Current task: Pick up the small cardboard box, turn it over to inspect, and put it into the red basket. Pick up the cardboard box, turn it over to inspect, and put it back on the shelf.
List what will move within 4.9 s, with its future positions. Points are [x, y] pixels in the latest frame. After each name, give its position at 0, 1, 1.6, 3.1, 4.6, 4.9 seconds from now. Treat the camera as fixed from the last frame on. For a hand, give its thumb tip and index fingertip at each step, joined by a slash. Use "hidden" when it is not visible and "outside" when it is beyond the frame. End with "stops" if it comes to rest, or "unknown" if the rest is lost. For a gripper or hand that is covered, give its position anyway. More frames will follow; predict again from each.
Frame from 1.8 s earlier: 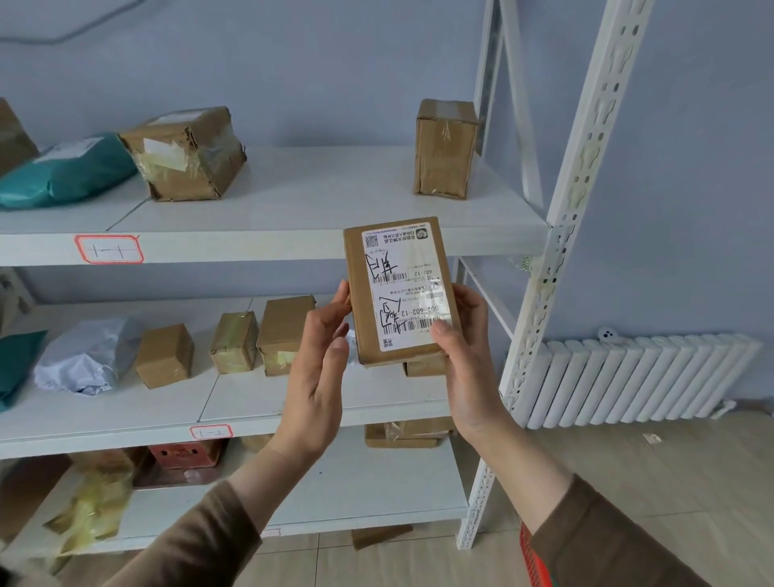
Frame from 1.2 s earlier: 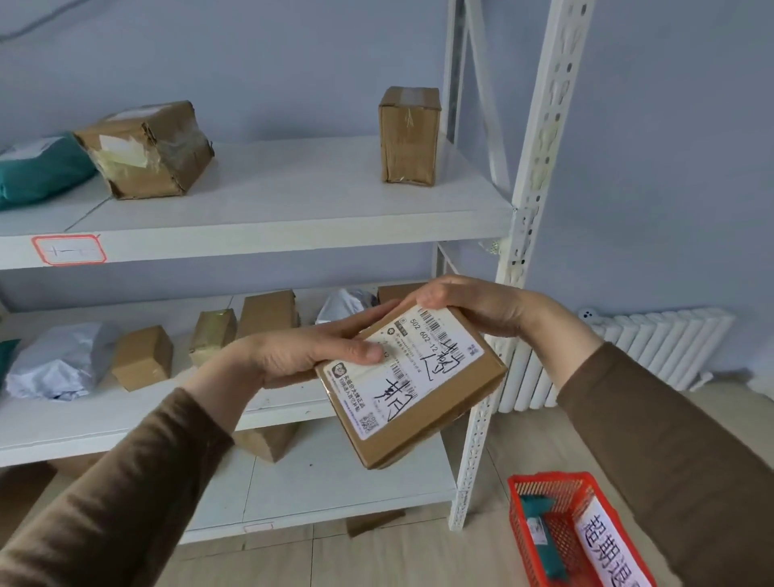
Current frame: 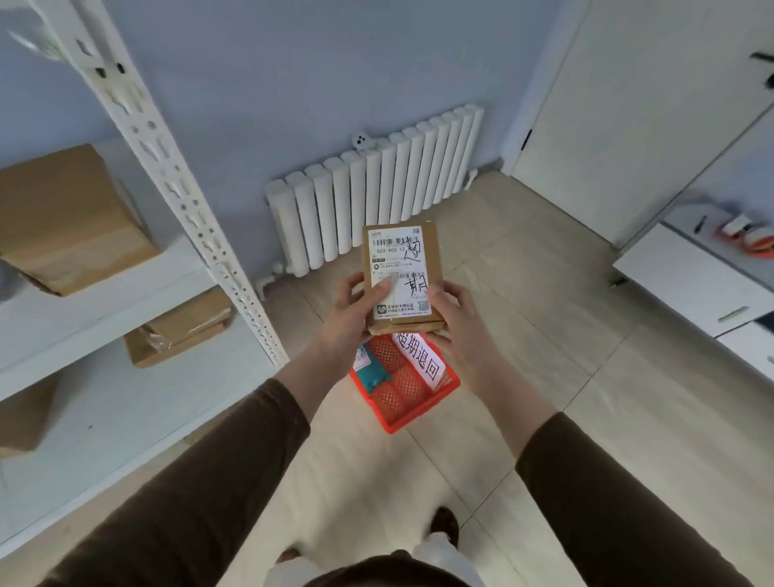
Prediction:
small cardboard box with white label: [403, 275] [408, 306] [394, 339] [385, 341] stops
left hand: [393, 287]/[377, 280] [410, 323]/[395, 327] [397, 351]/[402, 359] [338, 262]/[338, 264] unknown
right hand: [426, 291]/[431, 288] [421, 314]/[416, 321] [404, 344]/[399, 350] [363, 237]/[357, 245] unknown

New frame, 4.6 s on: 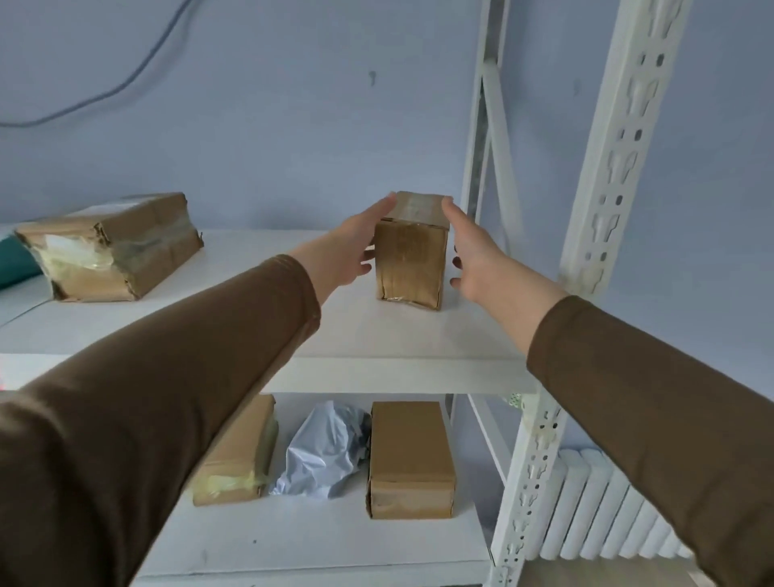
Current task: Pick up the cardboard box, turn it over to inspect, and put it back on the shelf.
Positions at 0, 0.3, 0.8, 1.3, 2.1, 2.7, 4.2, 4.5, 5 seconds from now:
worn cardboard box with clear tape: [411, 249] [389, 231] [178, 328] [134, 470] [167, 494] [199, 503] [245, 248] [246, 258] [246, 258]
left hand: [403, 198]/[387, 224] [368, 235]/[374, 237] [75, 434]/[113, 360] outside/[84, 475] [96, 540]/[174, 537] outside/[145, 512] [204, 227]/[219, 242] [201, 231]/[187, 227] [292, 458]/[292, 401]
right hand: [443, 200]/[440, 223] [406, 246]/[399, 245] [188, 436]/[202, 382] [36, 505]/[233, 391] outside/[82, 542] outside/[238, 554] [256, 239]/[249, 247] [261, 247]/[301, 243] [376, 426]/[377, 401]

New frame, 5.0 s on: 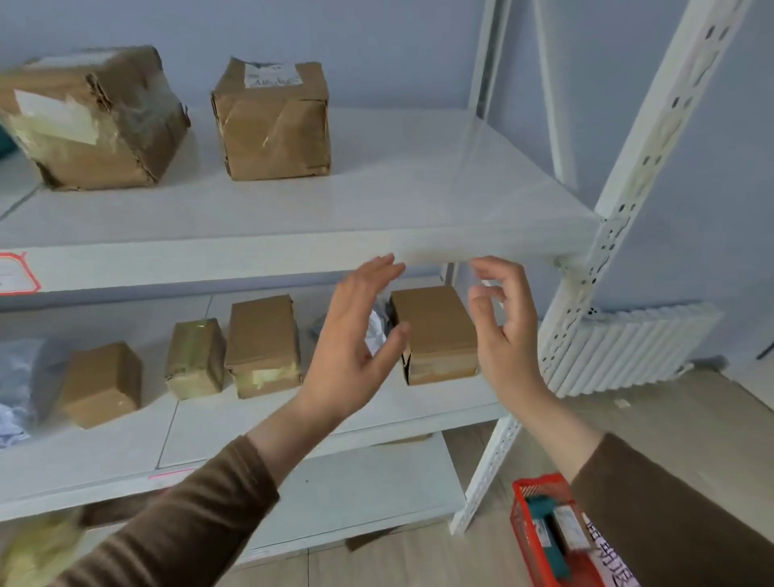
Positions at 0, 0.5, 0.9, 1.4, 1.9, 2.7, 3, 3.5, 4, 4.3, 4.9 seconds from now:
smooth cardboard box with red-marked label: [434, 333] [434, 333] [443, 329] [451, 355] [402, 385] [415, 408] [350, 399] [391, 403] [458, 383] [459, 341] [448, 318]
left hand: [401, 322]/[398, 268] [418, 354]/[400, 362] [426, 342]/[421, 351] [417, 336]/[413, 343] [353, 412]/[374, 414] [351, 472]/[342, 433] [305, 430]/[321, 408] [345, 433]/[371, 435] [443, 386]/[439, 371] [454, 345]/[444, 325] [444, 322]/[437, 307]
right hand: [477, 286]/[472, 264] [472, 336]/[485, 336] [472, 333]/[472, 347] [503, 323]/[485, 345] [379, 442]/[418, 389] [420, 482]/[429, 459] [445, 426]/[421, 403] [441, 394]/[419, 386] [476, 390]/[481, 385] [480, 342]/[479, 344] [470, 316]/[462, 318]

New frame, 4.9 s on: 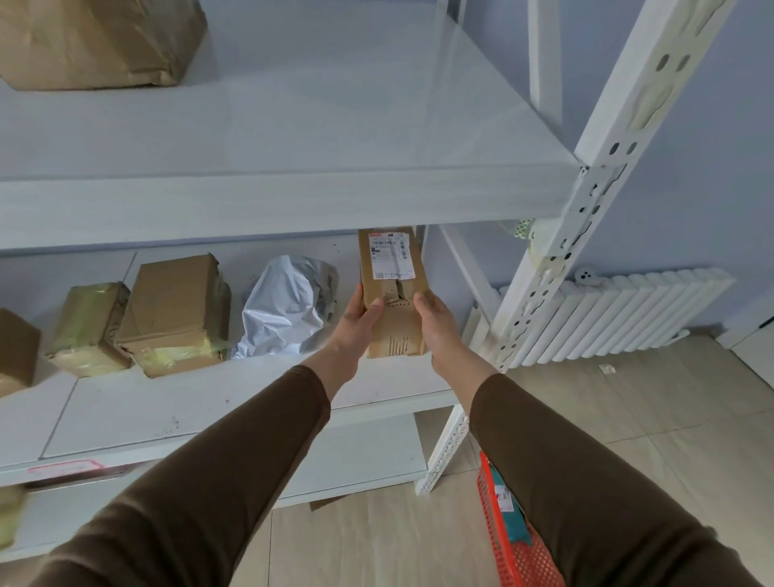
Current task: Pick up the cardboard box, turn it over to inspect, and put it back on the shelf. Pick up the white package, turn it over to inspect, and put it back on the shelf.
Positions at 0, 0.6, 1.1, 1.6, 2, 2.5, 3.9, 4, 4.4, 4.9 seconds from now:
white plastic mailer package: [288, 306] [288, 306] [273, 314] [270, 401] [294, 447] [294, 443] [300, 412] [284, 397] [289, 313] [289, 306]
left hand: [381, 297]/[378, 277] [266, 283]/[248, 262] [261, 318]/[266, 309] [234, 412]/[230, 393] [254, 454]/[273, 443] [273, 483]/[265, 439] [263, 438]/[263, 405] [251, 416]/[247, 387] [264, 332]/[270, 304] [241, 296]/[220, 257]
right hand: [417, 290]/[410, 291] [294, 304]/[313, 273] [293, 314]/[303, 311] [336, 390]/[339, 405] [371, 439]/[354, 434] [376, 446]/[372, 417] [371, 424]/[361, 417] [376, 390]/[341, 404] [309, 336]/[313, 340] [274, 340]/[279, 346]

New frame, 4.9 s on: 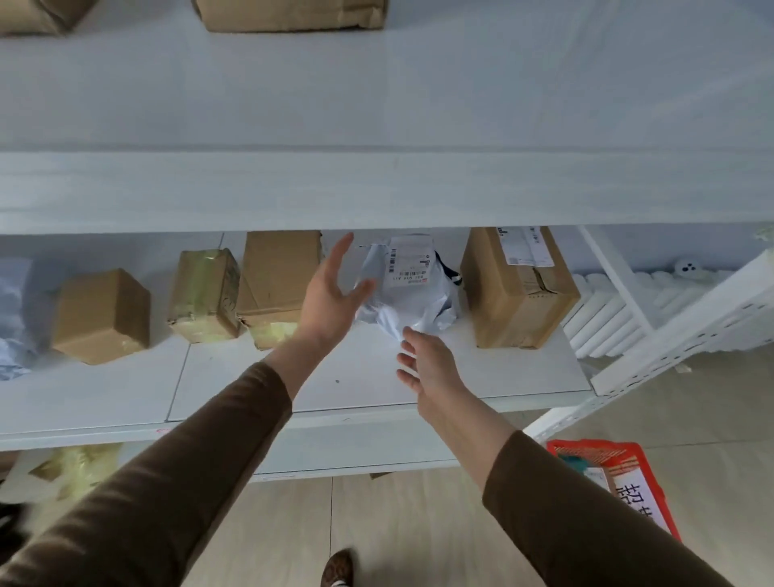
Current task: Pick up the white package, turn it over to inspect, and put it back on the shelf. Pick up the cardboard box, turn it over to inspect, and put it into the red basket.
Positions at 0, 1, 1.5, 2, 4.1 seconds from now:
cardboard box with yellow tape: [277, 286] [261, 302] [242, 358] [254, 362] [225, 456]
left hand: [370, 278]/[348, 233] [217, 336]/[221, 308] [111, 391]/[159, 356] [146, 473]/[167, 413] [120, 449]/[196, 422]
right hand: [400, 327]/[400, 333] [295, 314]/[305, 299] [284, 395]/[295, 366] [348, 402]/[319, 372] [266, 498]/[243, 475]

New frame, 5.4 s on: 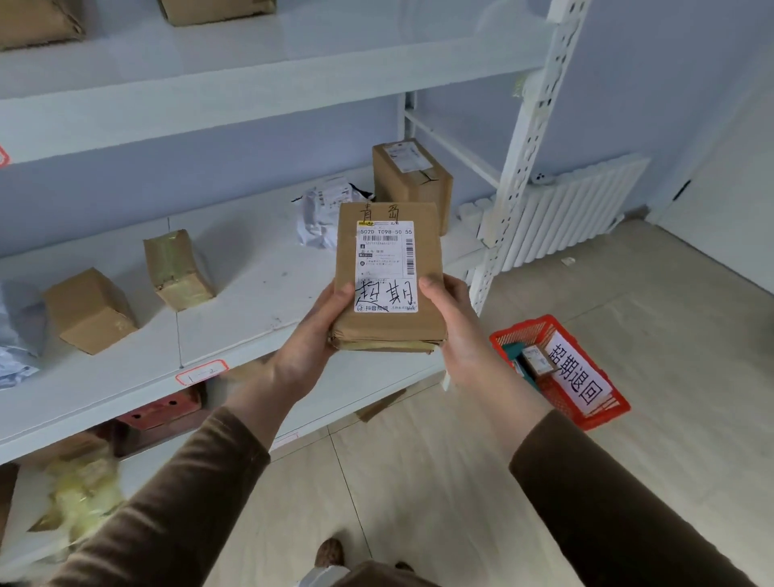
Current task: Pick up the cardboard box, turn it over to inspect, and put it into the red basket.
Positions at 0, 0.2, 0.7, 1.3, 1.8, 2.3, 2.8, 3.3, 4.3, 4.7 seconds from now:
cardboard box with yellow tape: [388, 275] [430, 276] [549, 311] [680, 329] [652, 344] [593, 384] [556, 400] [544, 406] [559, 400] [559, 400]
left hand: [354, 283]/[369, 275] [398, 277]/[404, 280] [527, 307]/[528, 306] [670, 331]/[649, 329] [654, 344]/[624, 350] [590, 391]/[580, 390] [549, 407]/[539, 407] [542, 419]/[527, 417] [568, 400]/[554, 399] [587, 353]/[566, 349]
right hand: [417, 278]/[426, 275] [462, 280]/[466, 281] [584, 323]/[571, 317] [722, 335]/[705, 343] [682, 343]/[665, 351] [612, 380]/[605, 386] [574, 395]/[569, 400] [563, 404]/[556, 405] [588, 391]/[583, 393] [617, 324]/[604, 322]

